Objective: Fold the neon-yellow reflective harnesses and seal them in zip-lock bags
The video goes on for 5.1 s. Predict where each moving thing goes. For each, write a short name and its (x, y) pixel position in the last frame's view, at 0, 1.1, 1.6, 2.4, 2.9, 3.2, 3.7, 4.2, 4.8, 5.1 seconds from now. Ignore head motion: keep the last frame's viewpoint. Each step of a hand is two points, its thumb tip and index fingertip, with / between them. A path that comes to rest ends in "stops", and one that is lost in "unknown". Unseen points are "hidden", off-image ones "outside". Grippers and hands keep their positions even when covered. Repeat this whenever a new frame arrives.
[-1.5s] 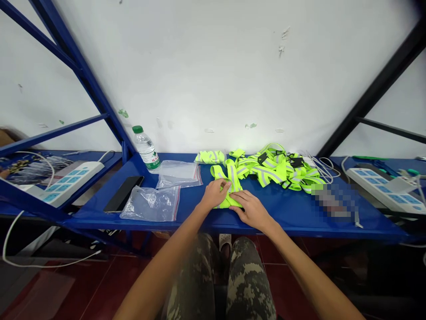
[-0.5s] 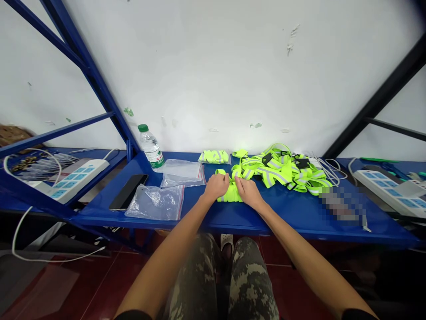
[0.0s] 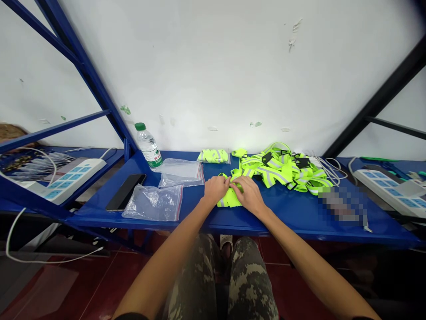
neon-yellow reflective harness: (230, 193) (229, 191) (228, 189) (227, 188) (226, 183) (224, 177) (235, 172) (231, 180) (231, 178) (230, 176)
clear zip-lock bag: (181, 170) (181, 170) (181, 170) (181, 170) (181, 170) (186, 172) (201, 170) (201, 170) (203, 166) (205, 164)
left hand: (230, 178)/(225, 185) (226, 174)/(224, 179) (221, 173)/(222, 175) (221, 172)/(223, 172) (211, 170)/(212, 165) (205, 175)/(205, 166) (214, 176)/(213, 169) (212, 172)/(210, 161) (225, 175)/(226, 164) (226, 175)/(227, 164)
right hand: (233, 187)/(231, 186) (231, 179)/(232, 184) (221, 194)/(226, 180) (219, 195)/(221, 182) (219, 187)/(222, 178) (219, 181)/(225, 171) (231, 171)/(234, 166) (226, 181)/(229, 173) (227, 177)/(229, 171) (228, 173)/(235, 169)

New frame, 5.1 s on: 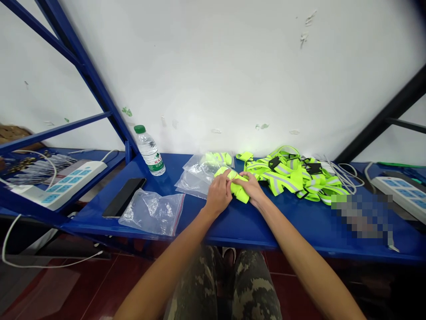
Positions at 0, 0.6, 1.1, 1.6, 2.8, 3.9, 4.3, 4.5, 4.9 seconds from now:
neon-yellow reflective harness: (234, 183) (232, 182) (227, 184) (227, 184) (231, 178) (229, 177) (226, 177) stops
clear zip-lock bag: (207, 169) (207, 166) (201, 171) (201, 171) (209, 171) (218, 169) (219, 168) stops
left hand: (229, 181)/(231, 169) (228, 179)/(229, 170) (225, 179)/(226, 170) (225, 180)/(226, 173) (241, 191)/(233, 174) (240, 193)/(228, 169) (232, 187)/(225, 168) (229, 184)/(222, 167) (227, 186)/(224, 168)
right hand: (232, 180)/(239, 174) (232, 181)/(238, 175) (229, 187)/(234, 176) (228, 189)/(233, 177) (234, 178)/(237, 175) (231, 182)/(230, 172) (228, 185)/(227, 173) (231, 180)/(228, 173) (230, 181)/(231, 177)

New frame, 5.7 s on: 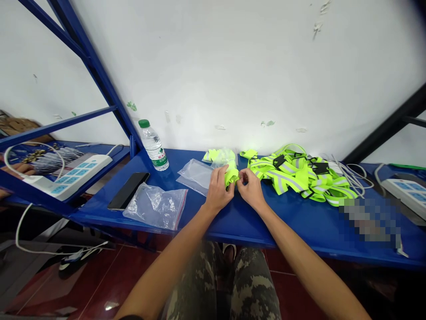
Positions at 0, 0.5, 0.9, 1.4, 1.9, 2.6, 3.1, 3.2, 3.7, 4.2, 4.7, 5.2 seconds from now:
neon-yellow reflective harness: (231, 172) (230, 173) (226, 172) (227, 175) (227, 172) (232, 173) (235, 167) (236, 166) (236, 166) (236, 167) (231, 166) (230, 163)
clear zip-lock bag: (227, 165) (227, 165) (224, 166) (227, 169) (227, 169) (232, 168) (235, 166) (236, 165) (235, 165) (236, 167) (231, 166) (231, 165)
left hand: (231, 182)/(230, 166) (235, 182)/(229, 166) (230, 179)/(221, 163) (233, 184)/(227, 164) (234, 179)/(223, 171) (237, 184)/(235, 179) (238, 177)/(233, 171) (243, 179)/(237, 172) (237, 178)/(237, 173) (235, 181)/(239, 176) (238, 177)/(239, 177) (240, 186)/(241, 177)
right hand: (240, 180)/(240, 178) (238, 177)/(241, 178) (233, 183)/(235, 179) (233, 182)/(236, 175) (236, 176)/(237, 176) (245, 178)/(240, 172) (249, 177)/(247, 174) (251, 176)/(249, 174) (251, 177)/(248, 171) (242, 180)/(247, 169) (239, 177)/(242, 168) (241, 175)/(244, 168)

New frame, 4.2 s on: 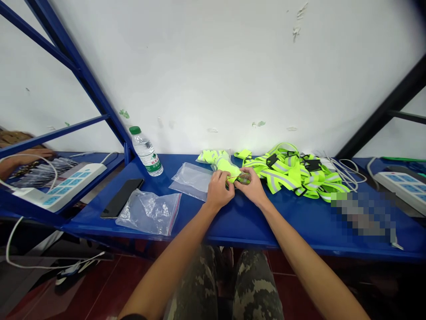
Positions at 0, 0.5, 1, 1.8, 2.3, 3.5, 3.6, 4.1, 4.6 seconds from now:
neon-yellow reflective harness: (228, 169) (224, 167) (222, 165) (225, 167) (225, 167) (224, 168) (225, 167) (232, 166) (239, 160)
clear zip-lock bag: (228, 169) (224, 167) (224, 167) (226, 168) (226, 169) (226, 169) (227, 169) (234, 167) (244, 161)
left hand: (228, 182)/(232, 177) (231, 178)/(232, 178) (233, 188)/(233, 178) (231, 184)/(233, 181) (227, 186)/(229, 183) (228, 186)/(232, 175) (230, 186)/(234, 175) (243, 174)/(242, 160) (264, 149)/(255, 150)
right hand: (235, 181)/(240, 170) (232, 178)/(235, 169) (234, 176)/(237, 169) (245, 178)/(239, 171) (237, 184)/(235, 181) (245, 175)/(245, 172) (246, 174)/(247, 170) (248, 173)/(249, 166) (262, 160)/(267, 155)

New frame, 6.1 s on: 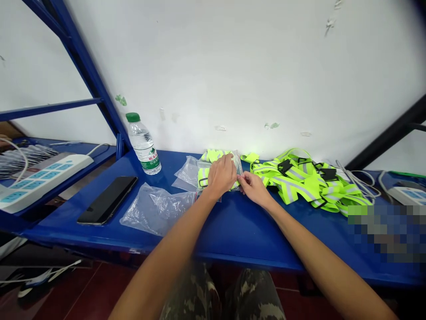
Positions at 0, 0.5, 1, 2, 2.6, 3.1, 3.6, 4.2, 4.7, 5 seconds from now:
right hand: (236, 176)/(241, 185) (239, 184)/(242, 182) (239, 187)/(242, 180) (240, 188)/(246, 180) (238, 183)/(247, 179) (238, 180)/(247, 177) (237, 179)/(248, 175) (239, 178)/(248, 174) (238, 177)/(248, 176) (240, 183)/(244, 181)

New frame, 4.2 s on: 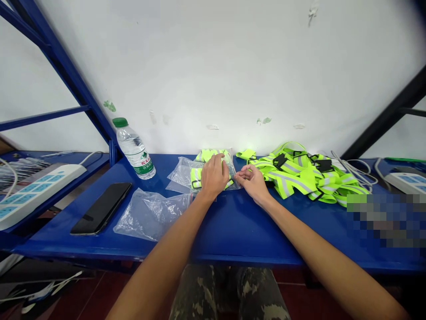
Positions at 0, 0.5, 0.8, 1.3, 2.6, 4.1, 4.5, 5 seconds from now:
right hand: (233, 176)/(242, 172) (232, 175)/(242, 174) (234, 182)/(238, 179) (234, 177)/(235, 176) (230, 175)/(240, 173) (232, 168)/(240, 165) (231, 165)/(238, 162) (231, 163)/(238, 160)

